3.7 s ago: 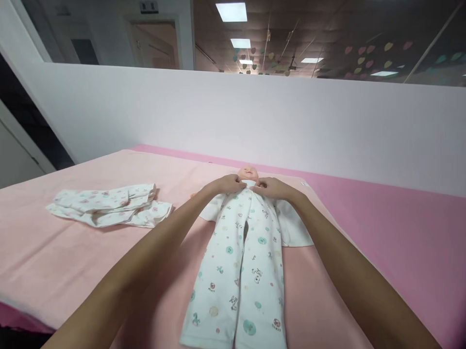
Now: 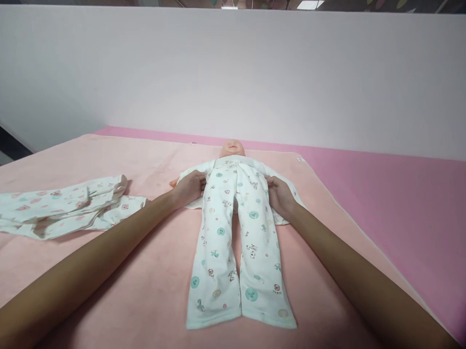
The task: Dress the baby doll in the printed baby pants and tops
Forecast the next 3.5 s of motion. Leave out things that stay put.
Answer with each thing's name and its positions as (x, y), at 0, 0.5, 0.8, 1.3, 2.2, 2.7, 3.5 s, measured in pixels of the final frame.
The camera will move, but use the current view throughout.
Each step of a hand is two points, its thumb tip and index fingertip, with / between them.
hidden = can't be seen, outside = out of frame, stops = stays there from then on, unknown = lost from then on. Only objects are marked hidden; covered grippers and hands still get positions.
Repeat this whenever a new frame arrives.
white printed baby pants: (237, 225) (237, 225) (238, 223) (237, 222) (237, 221) (232, 248) (233, 258)
right hand: (263, 176)/(257, 182) (260, 181)/(260, 177) (274, 223)/(263, 214) (277, 220)/(263, 222) (271, 236)/(266, 242) (283, 319)/(283, 303) (284, 339)/(291, 328)

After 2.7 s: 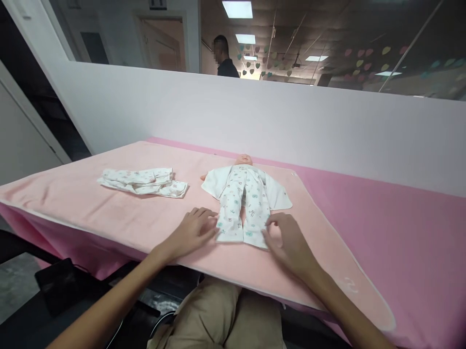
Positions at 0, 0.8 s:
left hand: (217, 228)/(218, 218) (230, 254)/(228, 244)
right hand: (265, 230)/(265, 224) (265, 247)/(269, 241)

